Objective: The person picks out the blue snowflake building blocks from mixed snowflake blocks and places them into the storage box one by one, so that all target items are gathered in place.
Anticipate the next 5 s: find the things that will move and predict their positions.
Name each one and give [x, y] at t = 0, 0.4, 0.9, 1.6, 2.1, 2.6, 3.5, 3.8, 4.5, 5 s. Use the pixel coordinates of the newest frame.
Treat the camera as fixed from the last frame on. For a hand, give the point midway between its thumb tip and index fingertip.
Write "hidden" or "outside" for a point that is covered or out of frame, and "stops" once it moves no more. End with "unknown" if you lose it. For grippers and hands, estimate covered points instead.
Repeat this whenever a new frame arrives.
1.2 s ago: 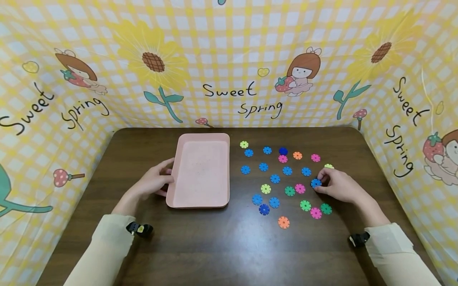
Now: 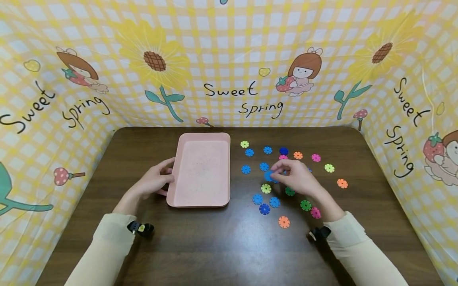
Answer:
blue snowflake block: [270, 176] [234, 178] [202, 182] [193, 191] stops
right hand: [263, 173] [228, 176] [197, 179] [188, 187] [192, 186] [222, 186] [262, 196] [265, 201] [266, 200] [260, 194]

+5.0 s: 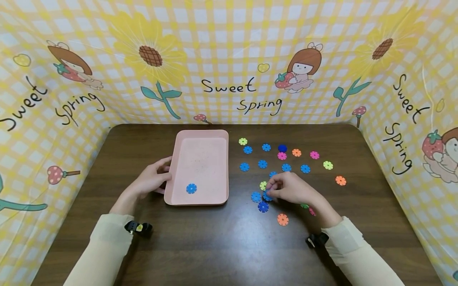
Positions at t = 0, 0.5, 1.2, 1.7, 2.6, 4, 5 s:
blue snowflake block: [267, 195] [242, 180] [201, 171] [192, 174] stops
right hand: [259, 192] [235, 176] [195, 168] [186, 171] [198, 173] [247, 194] [247, 196]

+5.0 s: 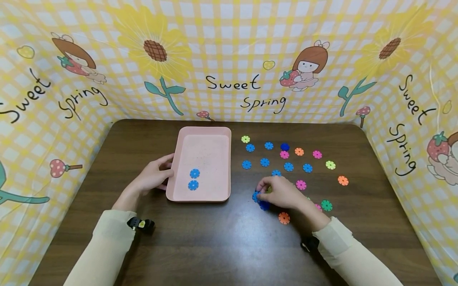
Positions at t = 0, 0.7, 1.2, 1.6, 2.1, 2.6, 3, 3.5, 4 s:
blue snowflake block: [256, 196] [230, 174] [201, 160] [195, 158] [195, 162] stops
right hand: [249, 194] [224, 171] [198, 158] [192, 156] [191, 160] [190, 153] [201, 150] [231, 151] [239, 160]

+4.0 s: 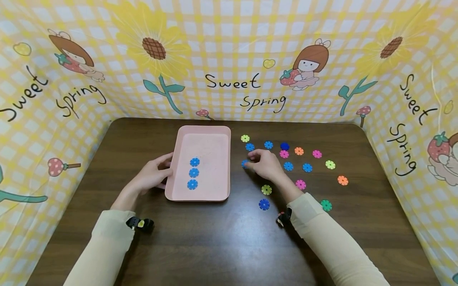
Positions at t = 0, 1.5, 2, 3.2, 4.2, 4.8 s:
blue snowflake block: [245, 164] [250, 160] [232, 154] [201, 155] stops
right hand: [238, 159] [241, 157] [226, 153] [197, 153] [227, 141] [239, 143]

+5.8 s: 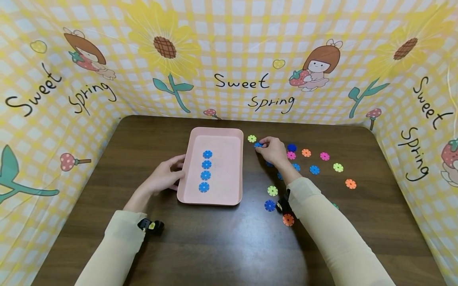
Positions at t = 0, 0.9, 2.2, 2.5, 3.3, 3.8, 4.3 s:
blue snowflake block: [258, 145] [259, 147] [212, 139] [210, 144] stops
right hand: [250, 146] [252, 147] [207, 139] [206, 144] [206, 140] [232, 144] [259, 154]

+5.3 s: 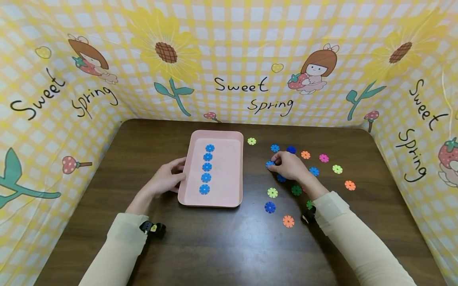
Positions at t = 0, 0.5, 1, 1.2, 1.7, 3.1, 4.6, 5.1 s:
blue snowflake block: [270, 164] [267, 166] [253, 166] [243, 171] [229, 186] [225, 195] stops
right hand: [262, 164] [261, 164] [246, 164] [237, 169] [223, 183] [250, 169] [274, 178] [269, 175]

